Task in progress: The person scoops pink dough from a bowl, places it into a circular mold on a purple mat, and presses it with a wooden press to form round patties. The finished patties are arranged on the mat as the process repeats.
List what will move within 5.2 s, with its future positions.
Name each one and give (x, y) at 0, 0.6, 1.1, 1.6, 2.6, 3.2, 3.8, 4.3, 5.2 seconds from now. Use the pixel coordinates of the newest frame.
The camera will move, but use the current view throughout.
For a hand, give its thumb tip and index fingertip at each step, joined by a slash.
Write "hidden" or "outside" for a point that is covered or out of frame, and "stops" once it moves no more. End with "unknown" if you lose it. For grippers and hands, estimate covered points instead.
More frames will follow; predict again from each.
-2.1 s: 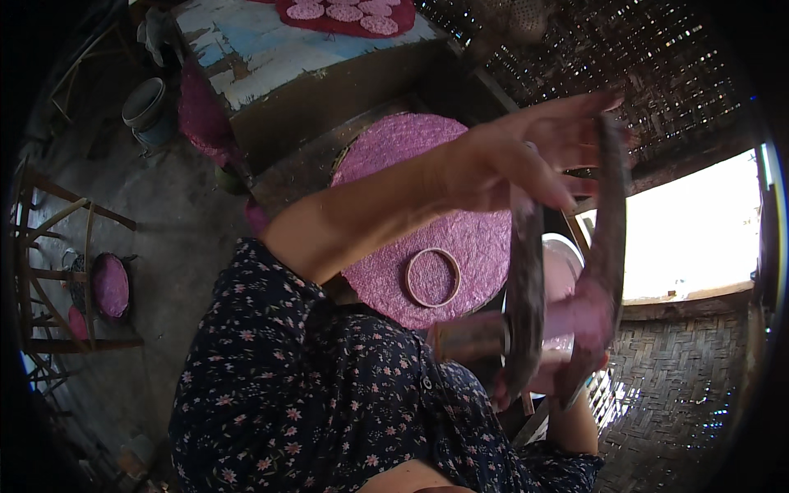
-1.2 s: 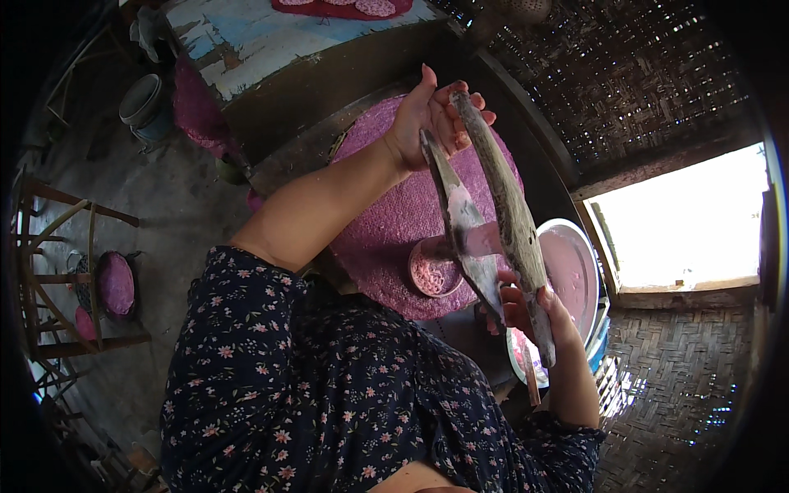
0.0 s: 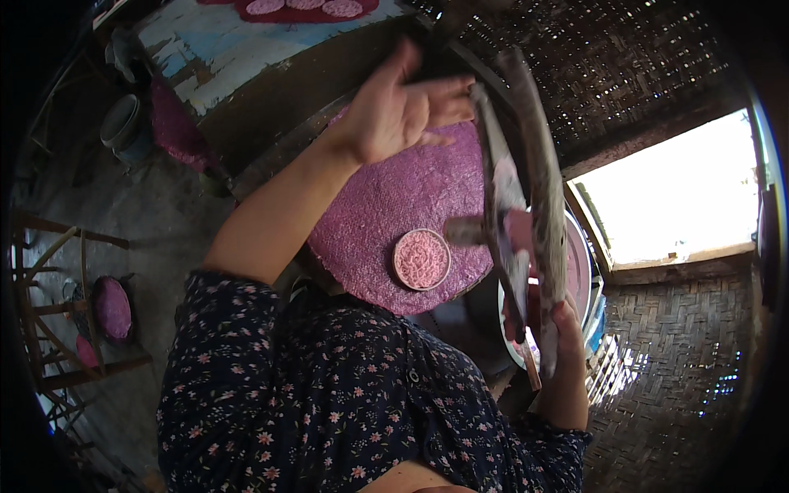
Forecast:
wooden press half with metal cylinder: (499, 227) (253, 208) (239, 213) (256, 170) (396, 199) (411, 217) (464, 156) (506, 260) (449, 171)
wooden press handle with plunger: (546, 222) (200, 191) (177, 207) (318, 162) (427, 183) (432, 201) (500, 159) (548, 333) (558, 217)
ring mold: (422, 259) (420, 261) (381, 218) stops
left hand: (413, 71)/(476, 96) (257, 189)/(257, 158) (264, 184)/(264, 161) (309, 174)/(299, 131) (310, 57)/(362, 51) (320, 73)/(368, 78) (447, 152)/(465, 119) (485, 271)/(485, 252) (473, 160)/(484, 139)
right hand: (556, 306)/(516, 271) (448, 244)/(454, 246) (411, 200)/(419, 201) (422, 209)/(402, 202) (474, 218)/(450, 259) (476, 239)/(470, 261) (511, 219)/(483, 217) (528, 319)/(557, 295) (514, 334)/(518, 334)

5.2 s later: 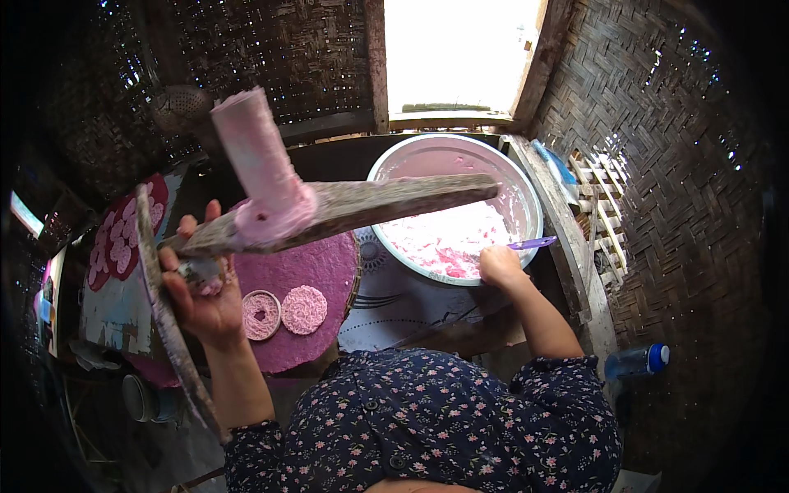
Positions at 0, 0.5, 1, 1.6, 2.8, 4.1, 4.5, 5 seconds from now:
wooden press half with metal cylinder: (166, 302) (114, 389) (131, 370) (383, 213) (378, 208) (384, 200) (385, 200) (242, 218)
wooden press handle with plunger: (281, 210) (178, 335) (231, 310) (422, 262) (399, 284) (417, 257) (414, 261) (345, 266)
wooden spatula: hidden (496, 238) (447, 238) (446, 203) (465, 187) (444, 193) (433, 182) (479, 214)
left hand: (163, 289)/(171, 265) (114, 383)/(120, 362) (141, 364)/(138, 338) (393, 218)/(381, 185) (387, 225)/(378, 198) (380, 208)/(370, 188) (376, 208)/(370, 192) (289, 221)/(278, 206)
right hand: (482, 263)/(488, 258) (468, 234)/(468, 235) (457, 240)/(459, 243) (478, 232)/(463, 233) (500, 191)/(524, 173) (460, 207)/(470, 197) (453, 204)/(462, 190) (495, 228)/(503, 214)

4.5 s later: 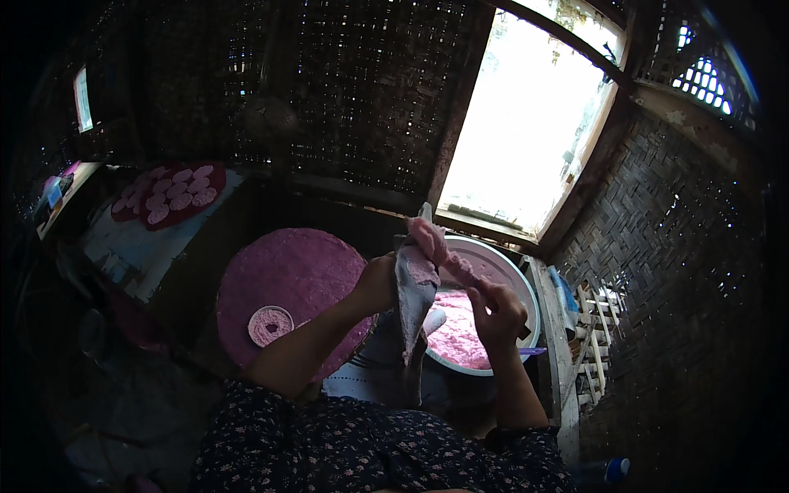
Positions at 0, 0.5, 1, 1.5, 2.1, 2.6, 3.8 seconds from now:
wooden press half with metal cylinder: (415, 277) (303, 241) (268, 304) (268, 310) (286, 300) (251, 310) (275, 257)
wooden press handle with plunger: (422, 335) (371, 314) (390, 302) (365, 280) (302, 282) (271, 263) (299, 225)
wooden spatula: (464, 274) (488, 311) (449, 366) hidden hidden hidden hidden
left hand: (407, 281)/(405, 267) (341, 261)/(336, 246) (290, 306)/(276, 243) (281, 338)/(277, 298) (292, 324)/(285, 305) (160, 210)/(211, 173) (263, 291)/(264, 248)
right hand: (471, 296)/(482, 288) (497, 327)/(507, 318) (421, 312)/(354, 306) (365, 340)/(348, 272) (307, 340)/(298, 257) (360, 299)/(323, 322) (328, 283)/(320, 286)

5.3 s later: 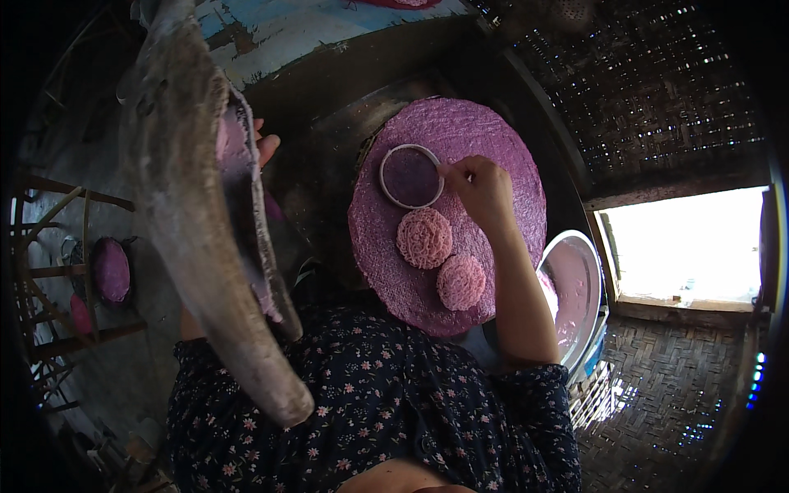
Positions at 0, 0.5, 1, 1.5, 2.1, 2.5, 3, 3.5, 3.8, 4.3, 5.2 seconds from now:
wooden press half with metal cylinder: (250, 210) (416, 166) (463, 173) (448, 143) (432, 168) (444, 178) (346, 93) (255, 192) (256, 197) (215, 189) (211, 185)
wooden press handle with plunger: (182, 197) (494, 150) (507, 152) (481, 126) (462, 153) (469, 163) (395, 103) (209, 168) (210, 169) (172, 175) (170, 169)
ring mold: (411, 176) (404, 180) (404, 180) (404, 180) (404, 180) (404, 180) (404, 180) (413, 176) (417, 177) (521, 232) (479, 276)
round purple mat: (448, 216) (448, 216) (448, 216) (448, 216) (448, 216) (448, 216) (448, 216) (448, 216) (448, 216) (448, 216) (435, 204)
left hand: (273, 129)/(256, 104) (373, 47)/(432, 19) (367, 11)/(442, 10) outside (352, 10)/(417, 17) (354, 12)/(433, 21) (402, 130)/(398, 84) (226, 130)/(234, 167) (227, 140)/(244, 159) (188, 150)/(219, 150) (224, 127)/(220, 173)
right hand: (446, 170)/(454, 172) (540, 206)/(438, 221) (559, 181)/(494, 221) (523, 157)/(487, 186) (502, 192)/(483, 217) (519, 199)/(491, 232) (472, 156)/(459, 169) (444, 173)/(446, 176) (450, 172)/(451, 176) (528, 233)/(531, 236) (515, 247)/(523, 238)

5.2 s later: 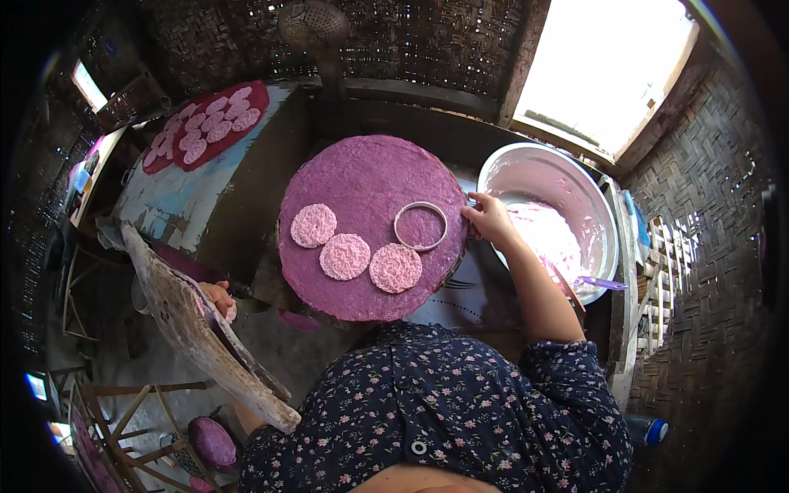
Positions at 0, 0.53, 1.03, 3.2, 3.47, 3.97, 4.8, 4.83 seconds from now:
wooden press half with metal cylinder: (217, 318) (249, 301) (505, 209) (291, 242) (335, 225) (510, 201) (486, 187) (494, 189)
wooden press handle with plunger: (185, 320) (211, 292) (497, 276) (442, 256) (473, 256) (527, 247) (503, 251) (510, 254)
wooden spatula: (565, 286) (565, 286) hidden (572, 262) (557, 246) (596, 191) (626, 198) (616, 197)
left hand: (204, 279)/(216, 307) (227, 282)/(245, 255) (499, 255)/(483, 244) (322, 274)/(317, 216) (391, 261)/(386, 208) (511, 225)/(510, 177) (501, 210)/(499, 178) (504, 212)/(500, 177)
right hand: (462, 205)/(468, 193) (437, 276)/(437, 279) (501, 263)/(505, 235) (558, 237)/(556, 239) (569, 241)/(568, 243) (634, 230)/(623, 227) (656, 225)/(673, 204) (648, 227)/(664, 207)

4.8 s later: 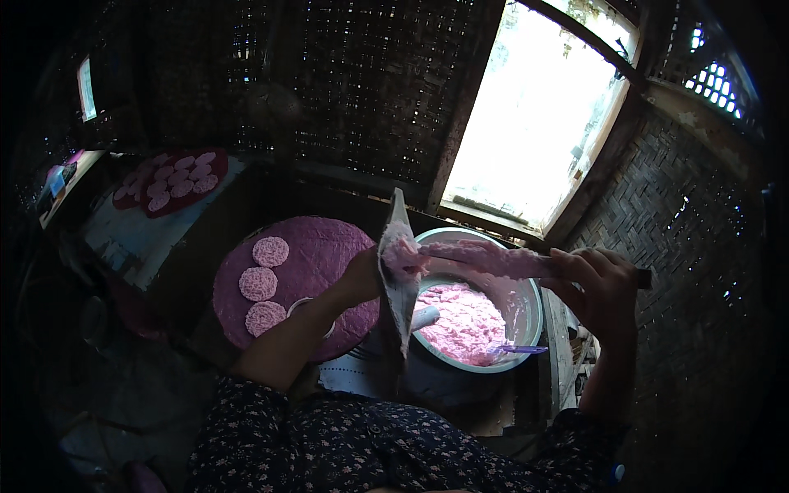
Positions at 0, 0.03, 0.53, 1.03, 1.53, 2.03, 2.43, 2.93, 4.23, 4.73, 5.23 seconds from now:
wooden press half with metal cylinder: (397, 265) (404, 266) (414, 277) (386, 254) (418, 279) (385, 245) (387, 242) (393, 245) (291, 276) (321, 297) (305, 307)
wooden press handle with plunger: (413, 322) (419, 323) (431, 321) (408, 324) (397, 340) (405, 311) (416, 313) (410, 315) (373, 256) (341, 287) (420, 258)
wooden spatula: (524, 263) (516, 263) (509, 286) (492, 264) (492, 265) (490, 258) (441, 277) (452, 284) hidden hidden hidden
left hand: (410, 285)/(410, 257) (412, 286)/(411, 256) (420, 294)/(416, 257) (392, 260)/(402, 246) (420, 294)/(414, 258) (393, 262)/(394, 245) (402, 259)/(403, 240) (401, 260)/(403, 248) (310, 303)/(305, 268) (325, 329)/(318, 305) (203, 207)/(281, 129)
right hand: (541, 277)/(558, 256) (535, 281)/(552, 261) (465, 289)/(469, 278) (500, 276)/(510, 264) (495, 271)/(514, 266) (504, 264)/(513, 256) (464, 300)/(471, 292) (467, 295)/(479, 287) (356, 313)/(385, 217) (339, 357)/(347, 262) (459, 318)/(372, 339)

